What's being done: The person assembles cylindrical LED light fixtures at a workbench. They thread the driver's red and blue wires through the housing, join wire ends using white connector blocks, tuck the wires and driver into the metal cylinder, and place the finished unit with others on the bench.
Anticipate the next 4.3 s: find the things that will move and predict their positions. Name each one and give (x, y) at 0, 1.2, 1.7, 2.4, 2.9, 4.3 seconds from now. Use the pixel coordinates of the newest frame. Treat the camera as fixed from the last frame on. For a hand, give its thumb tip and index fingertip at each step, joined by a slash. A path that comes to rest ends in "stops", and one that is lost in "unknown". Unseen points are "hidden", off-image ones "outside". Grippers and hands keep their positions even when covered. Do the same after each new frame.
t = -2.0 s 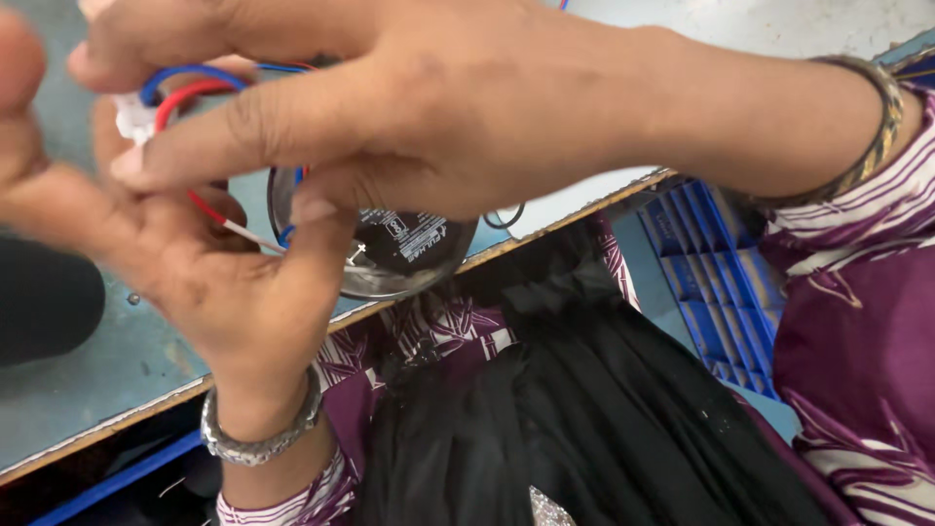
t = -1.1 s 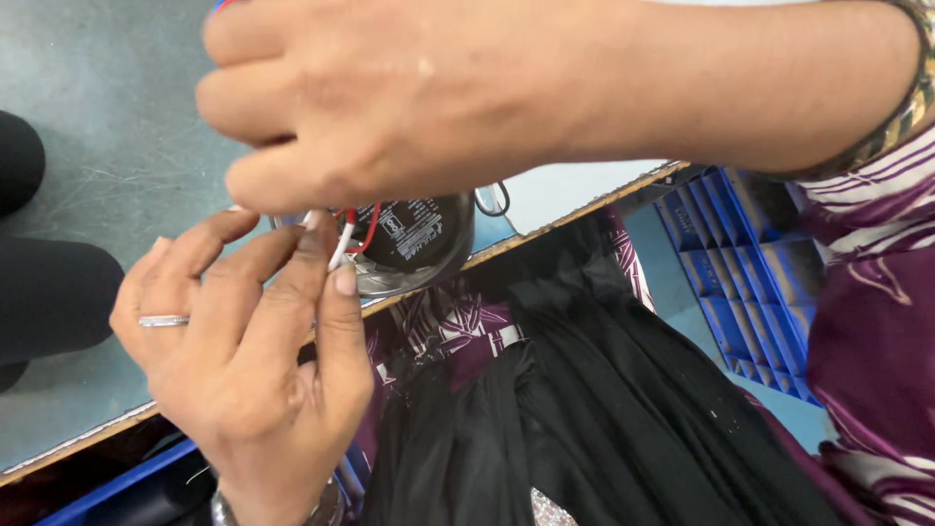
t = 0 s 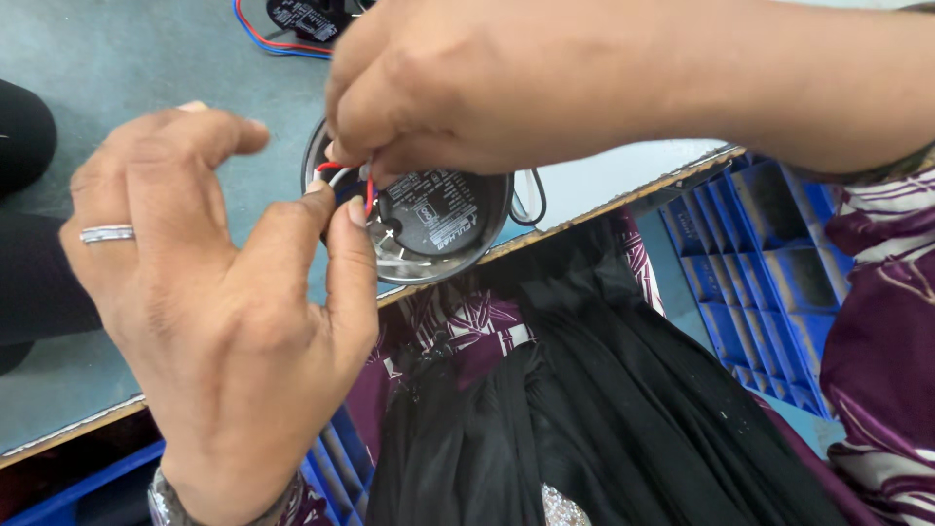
black cylindrical housing with driver: (409, 190) (403, 200) (406, 203) (430, 187) (467, 129) outside
black cylindrical housing with driver: (44, 278) (44, 278) (44, 278) (44, 278) (44, 278) outside
left hand: (324, 242)/(313, 218) (325, 184)/(286, 178) (348, 183)/(314, 165) (468, 272)/(398, 193) (480, 203)/(333, 153) (153, 237)/outside
right hand: (380, 185)/(361, 157) (475, 140)/(489, 113) (437, 165)/(455, 154) (474, 164)/(414, 161) (542, 128)/(522, 58) (155, 239)/(40, 6)

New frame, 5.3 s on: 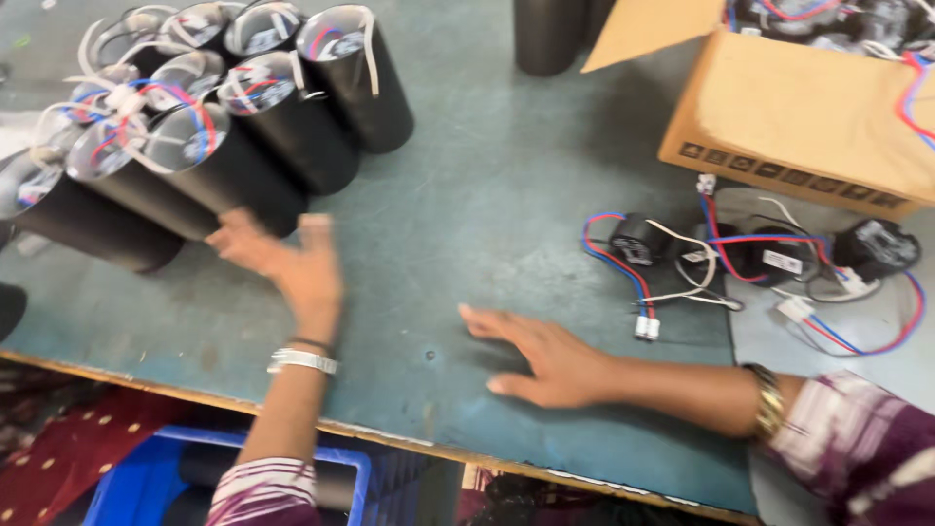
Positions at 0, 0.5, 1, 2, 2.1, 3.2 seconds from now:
black cylindrical housing: (549, 29) (529, 14) (512, 1) (527, 346) (527, 346) (567, 376)
black cylindrical housing: (596, 22) (595, 1) outside (629, 283) stops
round black LED driver with wires and connector: (640, 240) (640, 240) (640, 240) (643, 248) (644, 247) (726, 354)
black cylindrical housing with driver: (222, 168) (244, 182) stops
right hand: (495, 389)/(461, 307) (519, 416)/(487, 376) (500, 418)/(480, 405) (647, 316)/(626, 307) (650, 324)/(616, 311) (683, 337)/(649, 302)

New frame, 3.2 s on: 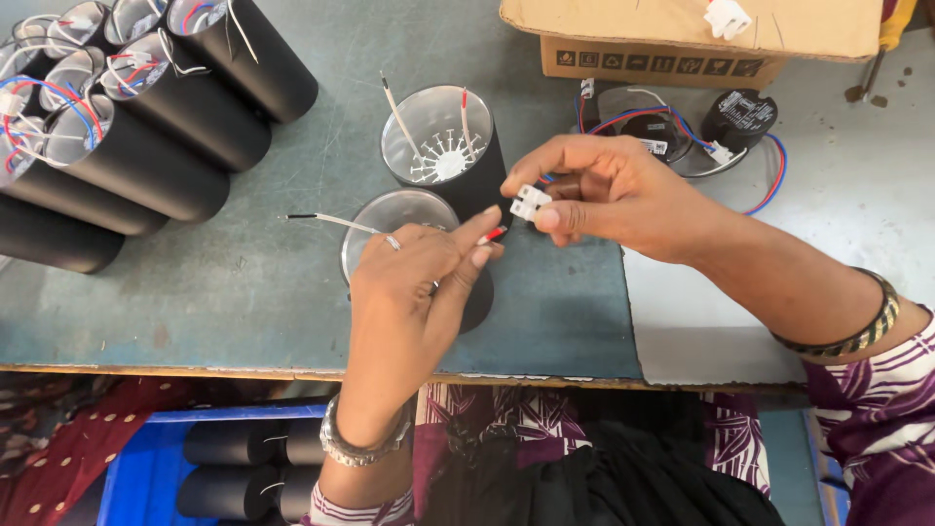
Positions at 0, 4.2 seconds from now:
black cylindrical housing: (416, 260) (493, 277)
left hand: (489, 253)/(487, 220) (462, 222)/(452, 238)
right hand: (543, 219)/(514, 195) (514, 204)/(502, 195)

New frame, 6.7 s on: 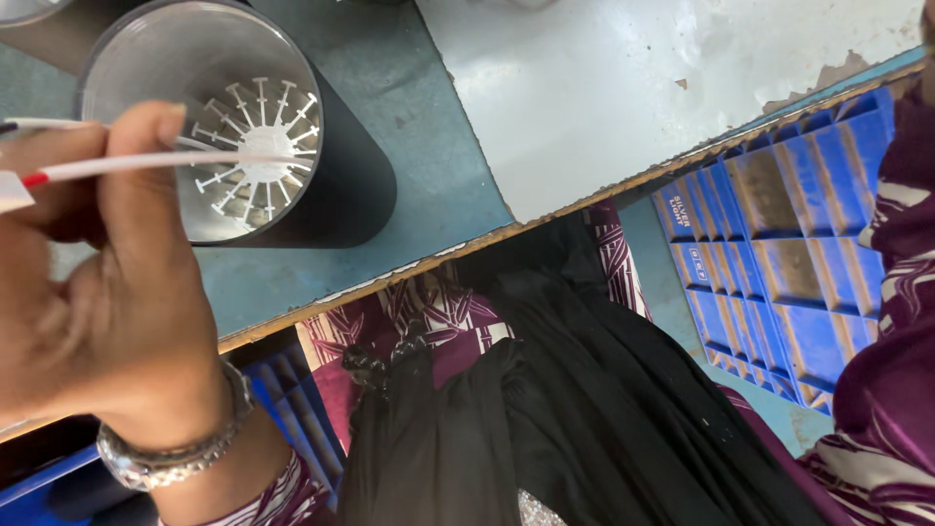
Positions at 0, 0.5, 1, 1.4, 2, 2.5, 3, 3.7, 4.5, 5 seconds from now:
black cylindrical housing: (241, 139) (251, 183) (322, 197) (335, 190) (357, 182) (341, 198) (336, 182) (327, 184) (359, 184) (334, 206)
round black LED driver with wires and connector: hidden hidden hidden (406, 120) (389, 185) (380, 195) (330, 189) (356, 214) (358, 188) (337, 214)
left hand: (166, 188)/(115, 168) (247, 205)/(84, 98) (311, 194)/(237, 101) (278, 182)/(218, 126) (178, 245)/(62, 185) (259, 98)/outside (88, 48)/(152, 23) (143, 116)/(190, 136) (181, 152)/(168, 103) (177, 238)/(223, 167)

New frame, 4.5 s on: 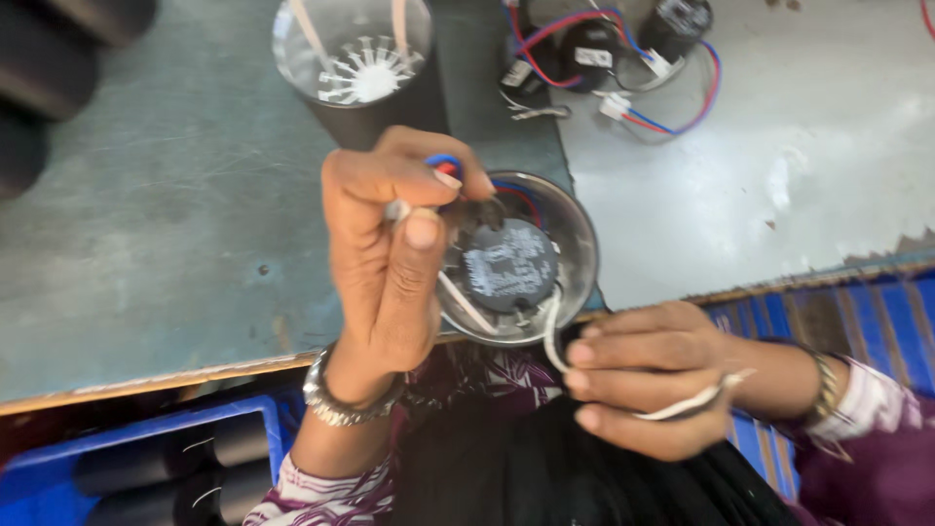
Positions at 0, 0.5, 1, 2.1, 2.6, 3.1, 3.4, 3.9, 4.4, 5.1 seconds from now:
black cylindrical housing: (511, 263) (485, 274) (485, 271) (428, 292) (451, 281) (481, 269) (486, 264) (493, 268) (480, 274) (480, 278)
round black LED driver with wires and connector: (510, 266) (486, 281) (492, 282) hidden (453, 298) (493, 275) (493, 272) (502, 270) (485, 282) (483, 286)
left hand: (434, 225)/(423, 189) (414, 280)/(428, 232) (429, 278)/(430, 242) (384, 289)/(360, 239) (400, 302)/(384, 243) (426, 283)/(406, 221) (488, 287)/(418, 236) (473, 294)/(430, 245) (443, 329)/(395, 301) (403, 323)/(371, 284)
right hand: (589, 392)/(598, 406) (485, 428)/(502, 470) (553, 342)/(542, 323) (426, 287)/(435, 263) (449, 258)/(476, 247) (493, 247)/(471, 241) (498, 240)/(446, 236) (494, 222)/(461, 221) (524, 274)/(455, 236) (555, 386)/(472, 320)

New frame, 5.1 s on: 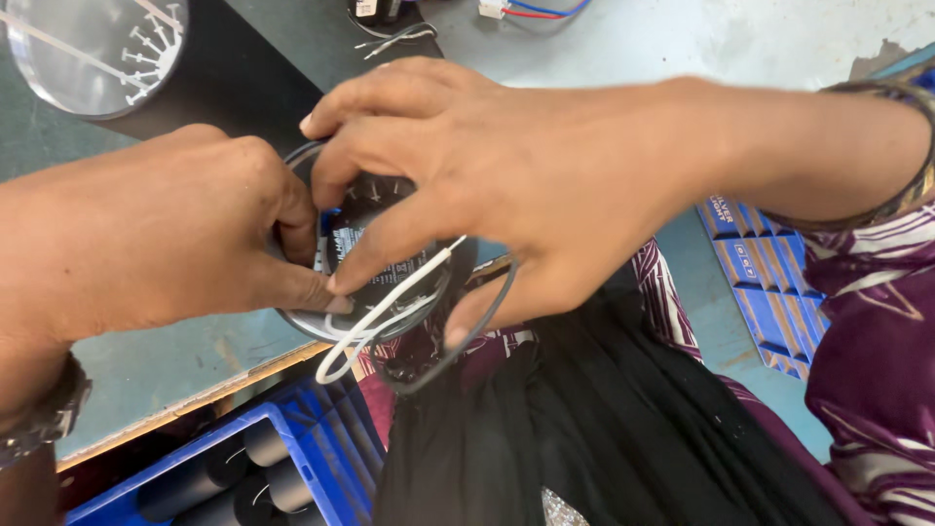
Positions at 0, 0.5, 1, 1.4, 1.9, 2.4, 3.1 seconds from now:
black cylindrical housing: (377, 241) (349, 225) (345, 232) (343, 235) (338, 248) stops
left hand: (322, 310)/(279, 277) (307, 303)/(296, 253) (313, 326)/(257, 268) (317, 300)/(247, 269) (311, 324)/(254, 272) (287, 297)/(250, 272) (302, 299)/(261, 276)
right hand: (471, 338)/(343, 299) (371, 420)/(343, 432) (389, 375)/(367, 359) (384, 362)/(372, 348) (395, 377)/(380, 364) (410, 385)/(387, 373) (399, 377)/(370, 364)

